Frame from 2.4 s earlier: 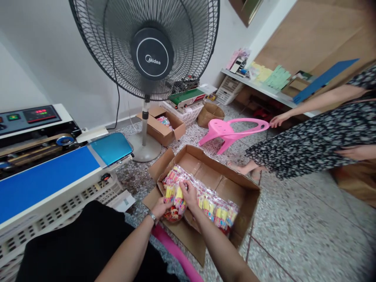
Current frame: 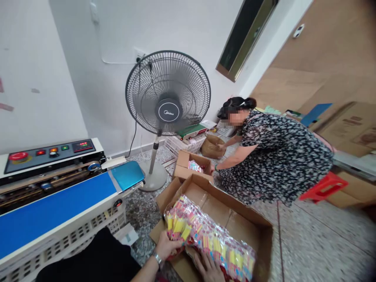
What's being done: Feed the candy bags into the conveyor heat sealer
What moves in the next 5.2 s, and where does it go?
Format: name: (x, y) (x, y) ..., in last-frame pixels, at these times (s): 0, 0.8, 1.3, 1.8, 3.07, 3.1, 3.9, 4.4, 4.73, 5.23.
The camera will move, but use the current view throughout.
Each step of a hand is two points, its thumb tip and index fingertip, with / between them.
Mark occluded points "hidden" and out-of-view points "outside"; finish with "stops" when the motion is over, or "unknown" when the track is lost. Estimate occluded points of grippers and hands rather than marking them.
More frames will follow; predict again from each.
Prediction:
bunch of candy bags: (177, 230) (168, 235) (165, 233) (163, 232) (157, 225) (157, 225) (165, 231) stops
left hand: (185, 241)/(183, 237) (176, 246)/(175, 236) (174, 243)/(172, 233) (171, 239)/(169, 231) (165, 230)/(162, 223) (166, 231)/(162, 223) (173, 240)/(172, 231) stops

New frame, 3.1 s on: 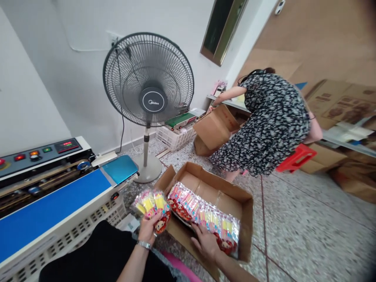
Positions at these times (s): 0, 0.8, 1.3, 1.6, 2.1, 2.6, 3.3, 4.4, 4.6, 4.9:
bunch of candy bags: (153, 209) (161, 212) (162, 212) (162, 211) (163, 211) (171, 215) (178, 219) (169, 215) (165, 212) (162, 210)
left hand: (162, 212)/(159, 207) (169, 218)/(168, 212) (170, 219)/(169, 212) (171, 219)/(169, 212) (171, 219)/(169, 212) (177, 224)/(176, 219) (182, 230)/(181, 226) (176, 222)/(176, 217) (173, 219)/(173, 214) (171, 217)/(170, 212)
right hand: (194, 237)/(192, 224) (188, 247)/(187, 226) (190, 249)/(187, 227) (192, 248)/(187, 227) (194, 247)/(187, 227) (195, 240)/(187, 227) (192, 246)/(187, 227) (190, 228)/(187, 217) (189, 226)/(186, 214) (189, 228)/(186, 217)

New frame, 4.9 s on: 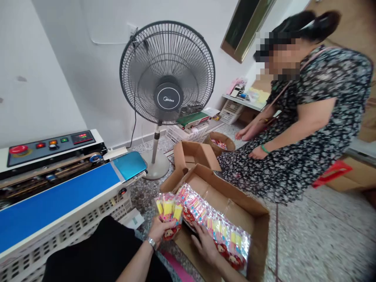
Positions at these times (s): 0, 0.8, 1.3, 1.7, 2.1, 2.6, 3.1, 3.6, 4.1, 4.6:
bunch of candy bags: (169, 213) (191, 235) (185, 226) (149, 210) (97, 215) (48, 227) (29, 227) (46, 217) (46, 216) (32, 220)
yellow candy bag: hidden hidden hidden hidden hidden (73, 213) (71, 201) (112, 170) (50, 186) (50, 186)
left hand: (177, 222)/(177, 216) (191, 254)/(191, 245) (188, 241)/(189, 232) (157, 221)/(157, 211) (105, 225)/(106, 210) (62, 227)/(63, 216) (46, 223)/(46, 215) (60, 216)/(58, 210) (60, 213)/(58, 206) (50, 215)/(50, 209)
right hand: (195, 235)/(192, 223) (207, 229)/(204, 228) (203, 226)/(200, 223) (159, 219)/(161, 197) (110, 217)/(113, 200) (71, 211)/(74, 202) (71, 197)/(78, 187) (109, 162)/(113, 157) (68, 202)/(70, 197) (74, 190)/(79, 186)

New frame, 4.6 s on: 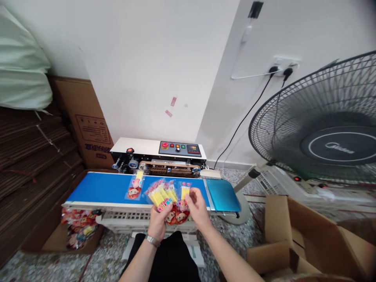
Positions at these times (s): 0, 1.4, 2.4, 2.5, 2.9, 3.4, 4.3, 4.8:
bunch of candy bags: (163, 199) (166, 203) (166, 203) (167, 204) (169, 203) (167, 204) (169, 206) (171, 209)
yellow candy bag: (184, 200) (137, 184) hidden hidden hidden hidden hidden hidden
yellow candy bag: hidden (208, 189) (135, 184) (135, 184) (135, 184) hidden hidden hidden
yellow candy bag: hidden hidden (209, 189) (206, 189) (177, 181) (177, 181) hidden hidden
yellow candy bag: hidden hidden hidden hidden hidden (200, 189) (167, 182) (167, 182)
left hand: (172, 205)/(169, 197) (173, 207)/(167, 197) (174, 208)/(169, 200) (174, 209)/(170, 200) (176, 209)/(170, 198) (175, 209)/(171, 200) (177, 210)/(174, 200) (178, 214)/(175, 203)
right hand: (187, 194)/(189, 192) (213, 177)/(211, 178) (214, 178)/(211, 179) (210, 177)/(208, 177) (183, 193)/(181, 190) (206, 181)/(203, 182) (185, 197)/(184, 197) (185, 196)/(182, 192)

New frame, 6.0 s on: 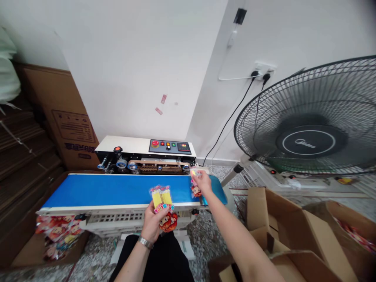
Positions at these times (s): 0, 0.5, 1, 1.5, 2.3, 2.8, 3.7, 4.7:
pink and yellow candy bag: (195, 184) (161, 179) (161, 179) (161, 179) hidden hidden hidden hidden
yellow candy bag: hidden hidden (194, 184) (160, 179) (160, 179) hidden hidden hidden
yellow candy bag: hidden hidden hidden (175, 200) (170, 180) (170, 180) hidden hidden
yellow candy bag: hidden hidden hidden hidden hidden (176, 199) (170, 179) (170, 179)
yellow candy bag: hidden hidden hidden hidden hidden (164, 202) (168, 205) (185, 185)
left hand: (168, 207)/(163, 198) (168, 207)/(164, 199) (168, 207)/(162, 198) (167, 206)/(163, 197) (168, 207)/(165, 199) (168, 206)/(166, 200) (170, 206)/(170, 202) (171, 208)/(169, 204)
right hand: (194, 175)/(196, 172) (174, 196)/(173, 195) (195, 174)/(196, 172) (179, 190)/(177, 192) (171, 196)/(171, 190) (177, 195)/(177, 194) (171, 192)/(168, 182) (187, 176)/(189, 171)

